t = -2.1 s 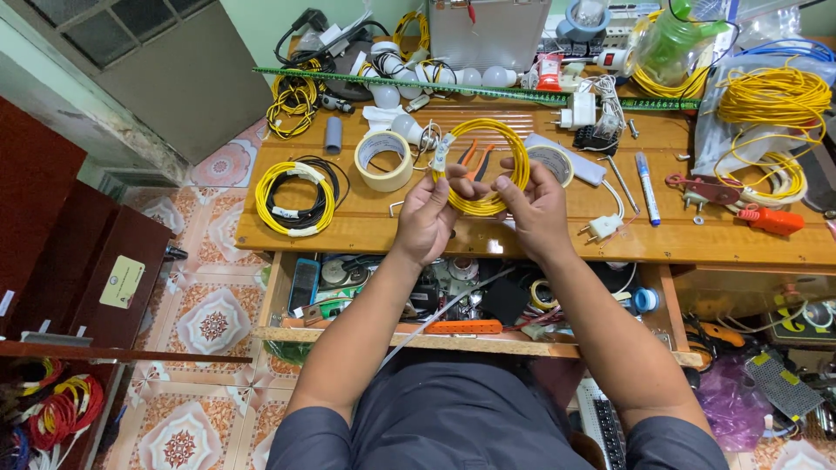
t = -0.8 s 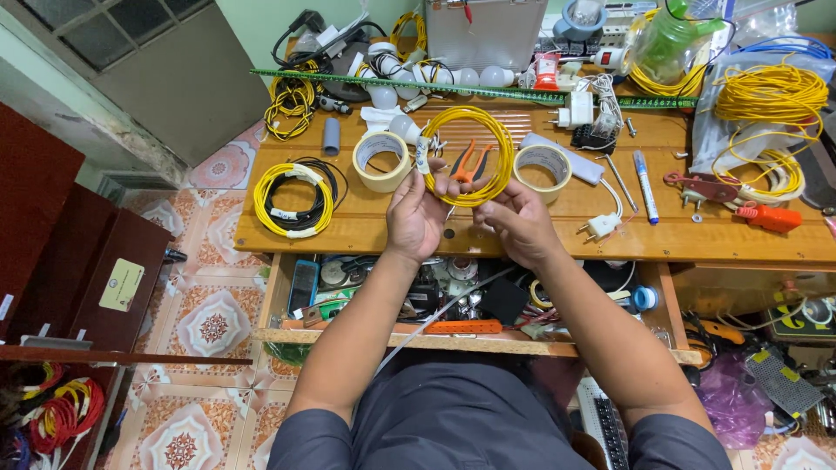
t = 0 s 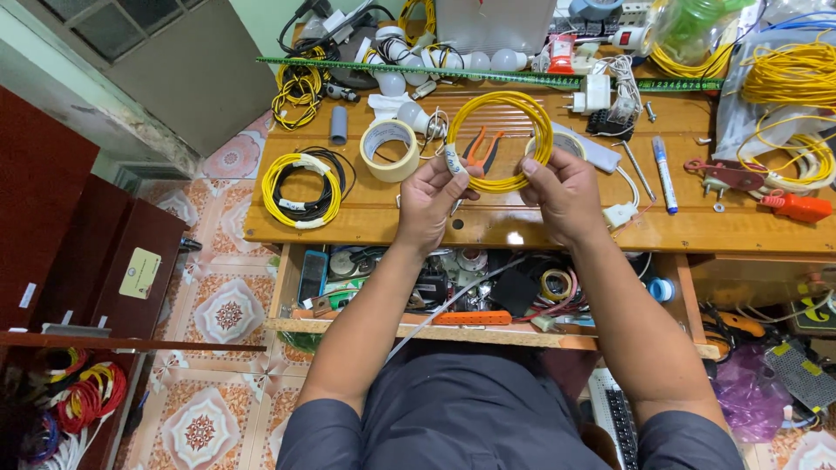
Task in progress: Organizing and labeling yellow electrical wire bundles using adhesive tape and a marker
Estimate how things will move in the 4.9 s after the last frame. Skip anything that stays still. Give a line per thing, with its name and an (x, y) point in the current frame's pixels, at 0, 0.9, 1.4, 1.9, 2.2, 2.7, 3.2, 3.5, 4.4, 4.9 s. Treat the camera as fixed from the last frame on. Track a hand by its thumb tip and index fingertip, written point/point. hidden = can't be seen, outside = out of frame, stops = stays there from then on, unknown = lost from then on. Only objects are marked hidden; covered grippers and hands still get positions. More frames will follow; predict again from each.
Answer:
small yellow wire coil with white label: (499, 141) (483, 179) (488, 203) stops
roll of cream masking tape: (556, 151) (552, 163) (531, 148) (481, 178) (481, 185) (488, 192) (492, 194) (486, 193) (484, 193) (461, 189)
left hand: (466, 175)/(465, 161) (501, 207)/(496, 189) (501, 210)/(477, 153) (505, 217)/(469, 139) (504, 213)/(477, 141) (510, 223)/(482, 150) (507, 213)/(477, 159) (490, 200)/(465, 158) (503, 209)/(496, 178) (487, 192)/(488, 184)
right hand: (525, 162)/(524, 163) (591, 166)/(568, 146) (539, 186)/(544, 175) (515, 195)/(508, 162) (493, 191)/(487, 184) (506, 177)/(513, 181) (519, 182)/(519, 187) (494, 192)/(515, 142) (513, 173)/(515, 178) (500, 183)/(507, 177)

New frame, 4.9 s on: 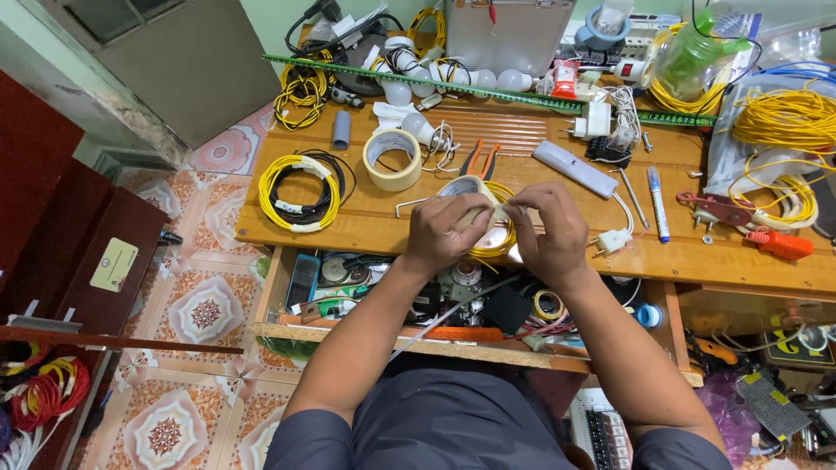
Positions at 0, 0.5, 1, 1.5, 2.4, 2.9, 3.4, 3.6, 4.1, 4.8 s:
roll of cream masking tape: (468, 206) (485, 216) (504, 230) (540, 220) (560, 153) (562, 197) (580, 196) stops
left hand: (492, 211)/(494, 203) (499, 215)/(502, 205) (507, 210)/(508, 197) (529, 186)/(533, 182) (527, 144)/(525, 131) (528, 170)/(513, 153) outside outside outside outside
right hand: (506, 204)/(513, 199) (498, 213)/(498, 198) (512, 203)/(512, 197) (537, 189)/(537, 189) (547, 177)/(652, 125) (554, 173)/(639, 134) (581, 177)/(625, 115) (583, 176)/(630, 113) (586, 179)/(623, 120) (579, 175)/(621, 124)

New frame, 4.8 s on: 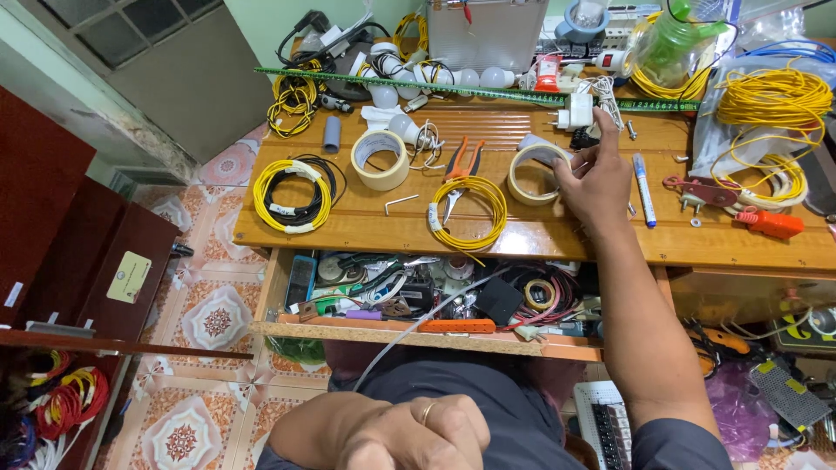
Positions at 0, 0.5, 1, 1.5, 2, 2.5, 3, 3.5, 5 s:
small yellow wire coil with white label: (468, 213) (468, 213) (465, 208) (466, 138) (509, 198) (504, 205) (497, 209) (495, 214) (510, 193)
left hand: outside (485, 263)/(480, 229) (468, 243)/(465, 233) (429, 133)/(451, 130) (499, 172)/(502, 194) (501, 184)/(514, 170) (494, 178)/(499, 171) (491, 191)/(496, 182) (492, 180)/(492, 168)
right hand: (558, 163)/(595, 110) (564, 154)/(599, 106) (559, 152)/(594, 106) (523, 170)/(567, 121) (508, 192)/(559, 133) (511, 179)/(539, 129) (500, 191)/(528, 149) (498, 188)/(515, 157) (499, 181)/(534, 147)

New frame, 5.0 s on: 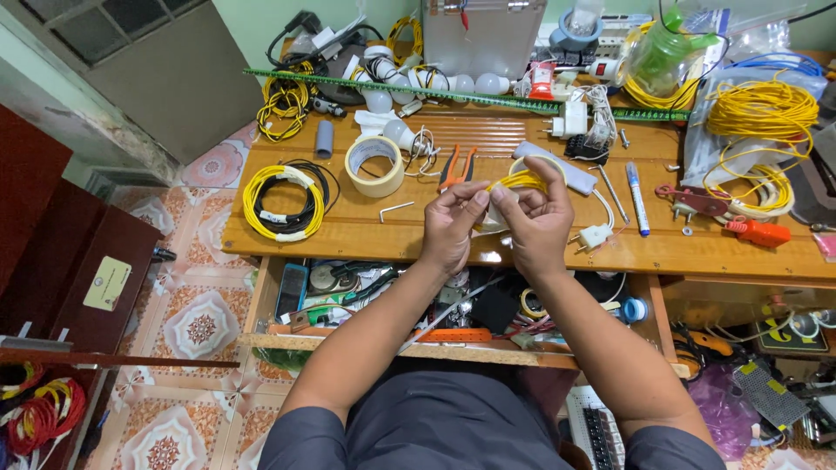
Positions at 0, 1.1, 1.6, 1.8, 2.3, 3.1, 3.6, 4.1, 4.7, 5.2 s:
small yellow wire coil with white label: (507, 202) (493, 194) (500, 202) (506, 202) (499, 203) (492, 210) (491, 213) (495, 218) stops
short strip of masking tape: (494, 215) (479, 204) (488, 192) (498, 188) (488, 184) (495, 193) (503, 192) (497, 196) (493, 191) (490, 189)
left hand: (490, 190)/(489, 178) (478, 182)/(474, 172) (492, 197)/(488, 190) (497, 203)/(494, 191) (489, 196)/(481, 199) (491, 208)/(476, 206) (485, 198)/(477, 180) (488, 208)/(493, 193) (487, 200)/(484, 191) (484, 192)/(483, 192)
right hand: (497, 190)/(531, 157) (487, 195)/(515, 151) (506, 192)/(522, 157) (513, 188)/(530, 158) (506, 195)/(519, 158) (495, 209)/(498, 205) (495, 201)/(496, 196) (489, 210)/(496, 201) (493, 203)/(498, 197) (491, 211)/(496, 190)

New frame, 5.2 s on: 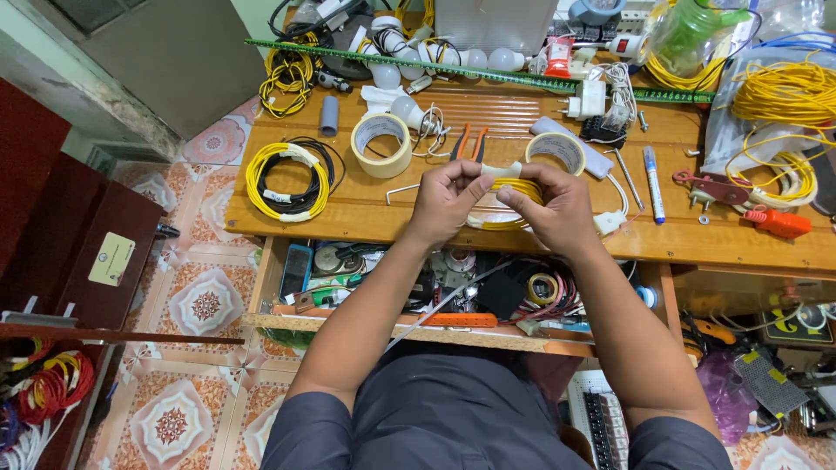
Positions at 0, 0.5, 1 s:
short strip of masking tape: (500, 171) (513, 170) (505, 187)
left hand: (494, 174)/(493, 174) (501, 178)/(501, 169) (499, 195)/(499, 182)

